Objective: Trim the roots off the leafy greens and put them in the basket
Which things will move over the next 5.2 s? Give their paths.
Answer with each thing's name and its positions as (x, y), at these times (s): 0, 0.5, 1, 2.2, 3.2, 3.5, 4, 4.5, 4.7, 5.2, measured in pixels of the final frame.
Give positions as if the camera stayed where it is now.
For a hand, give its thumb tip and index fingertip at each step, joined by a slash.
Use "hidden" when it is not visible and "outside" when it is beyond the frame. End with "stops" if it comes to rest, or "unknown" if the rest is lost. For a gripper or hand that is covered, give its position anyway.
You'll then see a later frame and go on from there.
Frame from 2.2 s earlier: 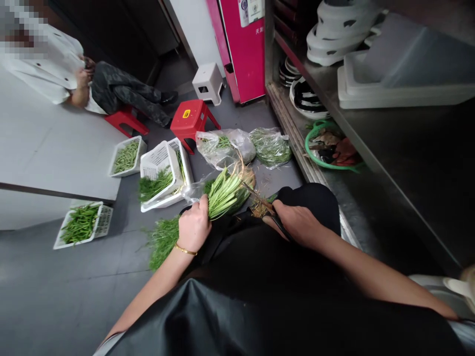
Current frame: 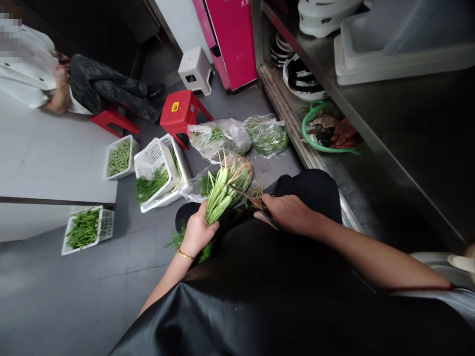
black-handled scissors: (258, 206) (256, 205) (256, 205) (263, 211) (273, 201) (264, 213) (261, 207) (276, 205) (272, 211) (269, 206)
left hand: (214, 221)/(212, 201) (222, 222)/(220, 208) (221, 229)/(223, 208) (216, 226)/(214, 205) (220, 229)/(215, 222) (219, 227)/(216, 217) (223, 235)/(221, 226) (219, 233)/(217, 226) (221, 236)/(218, 229) (220, 233)/(219, 225)
right hand: (256, 214)/(266, 207) (257, 211)/(264, 206) (255, 213)/(267, 204) (257, 221)/(267, 216) (264, 209)/(269, 215) (259, 222)/(268, 218) (260, 219)/(270, 209) (269, 214)/(275, 214) (266, 218)/(276, 214) (269, 217)/(280, 210)

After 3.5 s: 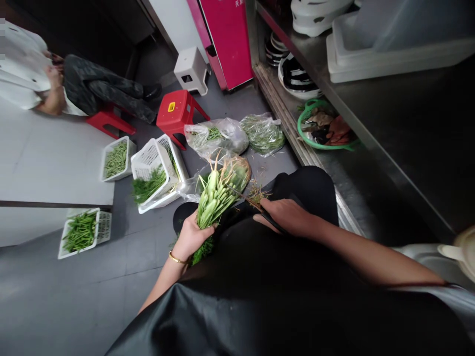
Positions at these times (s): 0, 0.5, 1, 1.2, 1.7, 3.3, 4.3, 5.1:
bunch of feathery leafy greens: (210, 209) (212, 212) (209, 211) (212, 211) (213, 212) (213, 227) (213, 229) (213, 225)
black-handled scissors: (261, 210) (258, 204) (273, 202) (268, 208) (265, 202) (278, 213) (267, 213) (273, 216)
left hand: (216, 225)/(213, 215) (220, 233)/(219, 223) (217, 231)/(214, 224) (218, 233)/(215, 227) (217, 231)/(216, 222) (215, 247)/(216, 241) (212, 253)/(217, 240) (219, 247)/(222, 238)
right hand: (256, 218)/(265, 214) (256, 215)/(267, 206) (265, 211)/(272, 211) (263, 214)/(272, 210) (266, 213)/(277, 206) (287, 220)/(291, 209) (268, 223)/(276, 214) (267, 227)/(278, 224)

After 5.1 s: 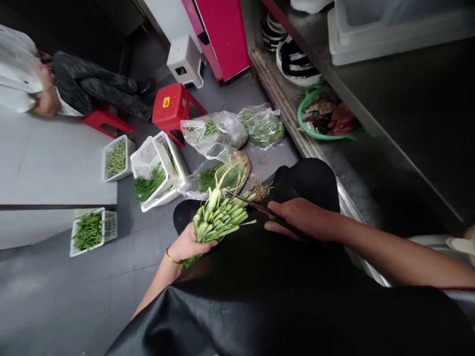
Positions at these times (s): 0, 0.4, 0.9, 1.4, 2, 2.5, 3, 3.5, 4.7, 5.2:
bunch of feathery leafy greens: (211, 223) (215, 223) (215, 219) (212, 219) (193, 207) (166, 205) (165, 193) (171, 204) (183, 204) (173, 212)
black-handled scissors: (270, 214) (263, 215) (267, 211) (275, 209) (292, 182) (219, 175) (200, 173) (192, 193) (245, 172) (238, 199)
left hand: (217, 245)/(220, 236) (217, 239)/(219, 230) (215, 230)/(217, 214) (204, 229)/(209, 205) (199, 224)/(198, 207) (165, 201)/(177, 192) (149, 196)/(145, 167) (166, 195)/(171, 186) (193, 202)/(191, 190) unknown
right hand: (265, 225)/(276, 222) (259, 229)/(271, 229) (261, 221)/(273, 222) (271, 221)/(282, 212) (282, 195)/(288, 200) (207, 203)/(210, 188) (182, 198)/(183, 182) (180, 207)/(181, 193) (251, 177)/(256, 172) (233, 210)/(242, 209)

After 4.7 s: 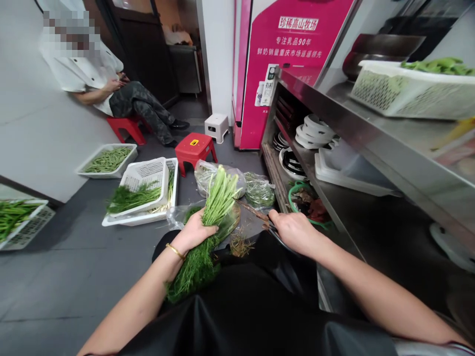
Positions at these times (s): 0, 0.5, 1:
bunch of feathery leafy greens: (208, 227) (200, 230) (190, 234)
black-handled scissors: (267, 220) (259, 239) (263, 241)
right hand: (272, 225)/(275, 223) (254, 246)/(259, 249) (257, 245)/(262, 253)

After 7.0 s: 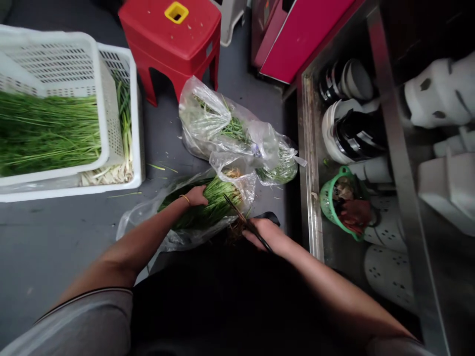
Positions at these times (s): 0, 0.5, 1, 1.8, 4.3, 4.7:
black-handled scissors: (246, 223) (240, 219) (227, 214) (237, 214) hidden (246, 226)
bunch of leafy greens with roots: (211, 200) (204, 198) (212, 192) (203, 194) (196, 189) (200, 194)
clear plastic bag of leafy greens: (193, 208) (193, 208) (193, 208) (193, 208) (193, 208) (204, 208)
left hand: (206, 202)/(209, 193) (201, 198)/(205, 193) (215, 203)/(211, 188) (204, 197)/(204, 194) (200, 198)/(200, 194) (201, 202)/(200, 199)
right hand: (245, 234)/(249, 235) (234, 225)/(236, 228) (222, 216)/(223, 221) (224, 212)/(227, 216) unknown

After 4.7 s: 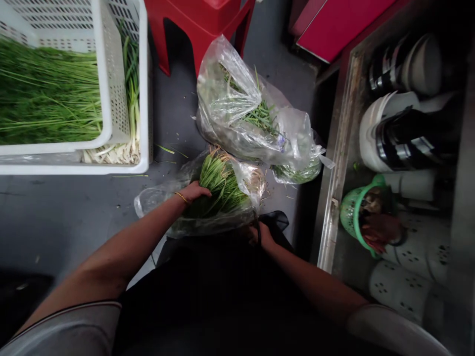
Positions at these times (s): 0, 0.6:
black-handled scissors: (257, 225) (222, 192)
bunch of leafy greens with roots: (212, 186) (197, 181)
right hand: (243, 223)/(243, 222) (219, 193)/(220, 186)

